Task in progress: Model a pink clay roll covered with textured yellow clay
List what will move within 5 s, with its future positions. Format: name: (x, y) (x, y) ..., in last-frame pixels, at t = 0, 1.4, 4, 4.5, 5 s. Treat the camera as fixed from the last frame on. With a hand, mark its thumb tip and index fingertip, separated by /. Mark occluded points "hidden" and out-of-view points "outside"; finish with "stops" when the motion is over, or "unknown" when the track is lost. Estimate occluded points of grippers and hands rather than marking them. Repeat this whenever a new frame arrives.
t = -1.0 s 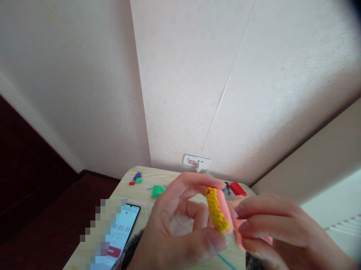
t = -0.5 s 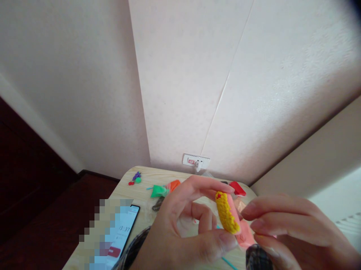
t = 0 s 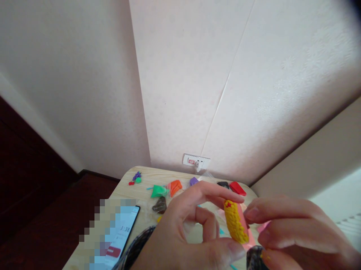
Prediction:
pink clay roll with textured yellow covering: (237, 222) (245, 235) stops
left hand: (249, 250)/(244, 207) outside/(253, 216) outside/(249, 217) (267, 269)/(249, 220) outside/(252, 222)

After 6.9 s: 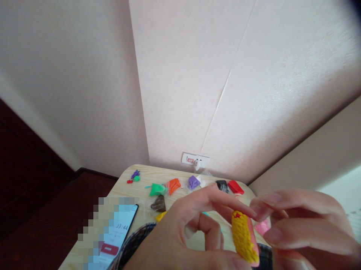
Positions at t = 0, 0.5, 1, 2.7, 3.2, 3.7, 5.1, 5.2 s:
pink clay roll with textured yellow covering: (245, 238) (245, 238) (245, 238) (248, 239) (244, 236) (219, 217) (167, 187) (166, 186)
left hand: outside/(254, 226) outside/(253, 223) outside/(253, 223) outside/(253, 214) outside/(250, 217) (237, 246)/(234, 207) (166, 195)/(177, 180) (166, 193)/(177, 177)
right hand: (275, 244)/(257, 242) (305, 249)/(269, 249) unknown

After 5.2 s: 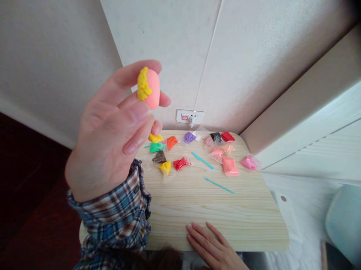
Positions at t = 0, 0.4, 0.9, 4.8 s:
pink clay roll with textured yellow covering: (148, 88) (151, 90) (154, 88) (205, 119)
left hand: (152, 102)/(159, 70) (152, 104)/(161, 70) (156, 103)/(163, 67) (207, 137)/(209, 101)
right hand: (197, 265)/(186, 239) (214, 205)/(211, 193) (209, 197)/(208, 188) unknown

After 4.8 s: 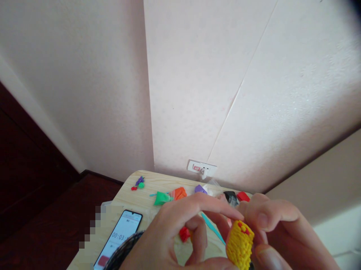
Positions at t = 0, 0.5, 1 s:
pink clay roll with textured yellow covering: (240, 245) (239, 244) (209, 200)
left hand: outside/(242, 221) outside/(243, 222) (224, 219)/(209, 186)

